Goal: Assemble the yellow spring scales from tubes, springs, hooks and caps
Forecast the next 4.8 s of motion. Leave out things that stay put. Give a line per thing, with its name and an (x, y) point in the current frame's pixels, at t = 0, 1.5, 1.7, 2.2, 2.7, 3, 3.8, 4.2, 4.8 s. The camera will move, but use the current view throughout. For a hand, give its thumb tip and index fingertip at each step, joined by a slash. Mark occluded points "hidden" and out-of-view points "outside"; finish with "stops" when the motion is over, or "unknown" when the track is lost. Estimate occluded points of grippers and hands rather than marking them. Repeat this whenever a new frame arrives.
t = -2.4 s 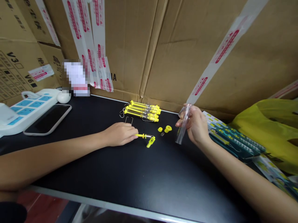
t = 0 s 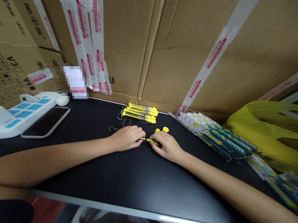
left hand: (142, 140)/(142, 139) (144, 143)/(141, 142) (144, 143)/(141, 143) (144, 145)/(142, 145) (144, 145)/(142, 144) (144, 146)/(142, 144) (144, 143)/(146, 142) (143, 141)/(143, 140) (144, 141)/(142, 140)
right hand: (152, 142)/(151, 143) (151, 145)/(148, 144) (151, 144)/(150, 146) (152, 141)/(150, 143) (150, 150)/(152, 146) (149, 150)/(151, 148) (152, 146)/(156, 145) (151, 145)/(155, 144) (153, 143)/(150, 142)

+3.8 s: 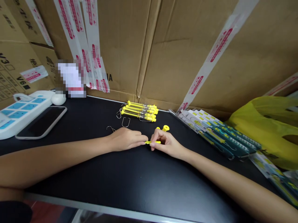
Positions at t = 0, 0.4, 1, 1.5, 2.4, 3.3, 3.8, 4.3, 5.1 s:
flat yellow spring hanger: (153, 142) (152, 142) (153, 140) (152, 140) (149, 142) (148, 142) (148, 144) (152, 138) (157, 130)
metal wire hook: (111, 129) (110, 128) (111, 128) (111, 127) (119, 125) (117, 126) (117, 125) (117, 125) (116, 129)
right hand: (151, 145)/(155, 144) (150, 144)/(155, 143) (152, 142)/(149, 141) (151, 142)/(149, 141) (151, 142)/(152, 145) (149, 146)/(152, 147) (150, 145)/(151, 149) (153, 139)/(156, 144) (154, 133)/(160, 134)

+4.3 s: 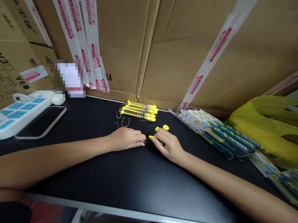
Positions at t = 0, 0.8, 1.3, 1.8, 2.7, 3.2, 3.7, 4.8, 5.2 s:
yellow rod with spring: (143, 142) (142, 139) (142, 141) (149, 142) (149, 139) (144, 136) (143, 139) (142, 142) (142, 144)
flat yellow spring hanger: (152, 138) (156, 130) stops
metal wire hook: (116, 125) (116, 129) (116, 130) hidden hidden (149, 141) (146, 145) (151, 140) (149, 147)
yellow ring cap: hidden (141, 139) (144, 142) (151, 143) (147, 140) (138, 138) (138, 140) hidden hidden
left hand: (144, 144)/(142, 142) (140, 140)/(144, 137) (143, 143)/(143, 140) (141, 139)/(149, 139) (138, 141)/(143, 146) (139, 140)/(146, 134) (140, 141)/(141, 140) (144, 145)/(141, 143) (144, 146)/(141, 145)
right hand: (153, 139)/(155, 144) (154, 133)/(160, 134) (150, 144)/(148, 142) (156, 139)/(153, 138) (153, 141)/(149, 140) (155, 139)/(149, 131) (150, 142)/(149, 145) (152, 137)/(150, 138) (151, 138)/(151, 145)

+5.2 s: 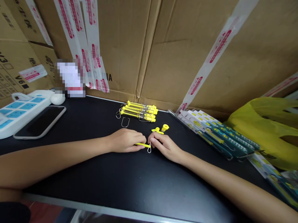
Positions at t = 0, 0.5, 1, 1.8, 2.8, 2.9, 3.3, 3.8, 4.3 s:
yellow rod with spring: (142, 145) (145, 139) (145, 138) (143, 137) (143, 143) stops
metal wire hook: (149, 147) (149, 144) (149, 146) (148, 139) (146, 142) stops
left hand: (144, 147)/(141, 146) (141, 140)/(142, 140) (142, 139)/(141, 139) (141, 139)/(145, 136) (146, 153)/(139, 143) (145, 152)/(139, 142) (145, 155)/(137, 143) (146, 153)/(137, 144) (146, 156)/(137, 143)
right hand: (151, 139)/(151, 146) (148, 149)/(149, 146) (146, 151)/(152, 147) (147, 149)/(149, 150) (146, 154)/(147, 154) (146, 154)/(146, 154) (147, 153)/(144, 153) (146, 153)/(145, 153) (147, 153)/(148, 155)

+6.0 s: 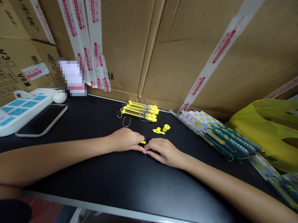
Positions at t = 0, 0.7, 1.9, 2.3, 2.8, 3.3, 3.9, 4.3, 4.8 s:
yellow rod with spring: (142, 142) (142, 142) (143, 142) (143, 142) (143, 143) (143, 144) (143, 145) (145, 149) (143, 148)
metal wire hook: (145, 142) (145, 141) (145, 143) (146, 143) (146, 144) (146, 142) (147, 140) (144, 131) (126, 122)
left hand: (148, 152)/(136, 144) (146, 150)/(136, 144) (144, 152)/(136, 145) (145, 153)/(137, 145) (147, 155)/(137, 144) (146, 152)/(137, 145) (146, 149)/(137, 145) (143, 150)/(139, 148) (142, 148)/(140, 148)
right hand: (147, 152)/(145, 153) (147, 151)/(147, 153) (149, 152)/(147, 153) (147, 154)/(147, 154) (147, 155)/(148, 155) (147, 153)/(148, 154) (149, 147)/(148, 149) (147, 137)/(145, 137) (131, 127)/(128, 127)

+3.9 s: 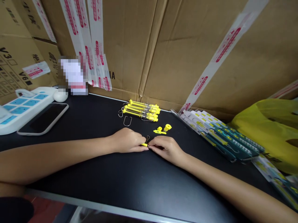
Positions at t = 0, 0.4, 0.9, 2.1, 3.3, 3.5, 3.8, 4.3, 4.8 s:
yellow rod with spring: (144, 144) (145, 148) (144, 148) (144, 122) (136, 126) (138, 128) (142, 133) (147, 139) (172, 119)
metal wire hook: (148, 139) (145, 131) (127, 121) hidden hidden hidden hidden (129, 119) (129, 119)
yellow ring cap: hidden hidden hidden (145, 123) (153, 140) (156, 141) (162, 140) (163, 136) (165, 133)
left hand: (147, 148)/(138, 144) (144, 149)/(140, 147) (142, 148)/(140, 148) (137, 123)/(138, 109) (138, 117)/(135, 119) (141, 122)/(138, 123) (143, 125)/(139, 128) (146, 134)/(142, 135) (146, 140)/(146, 140)
right hand: (149, 147)/(149, 149) (148, 136)/(146, 137) (132, 127)/(129, 126) (156, 129)/(159, 136) (151, 143)/(148, 142) (157, 145)/(153, 140) (162, 142)/(161, 140) (161, 141)/(159, 139) (173, 126)/(175, 131)

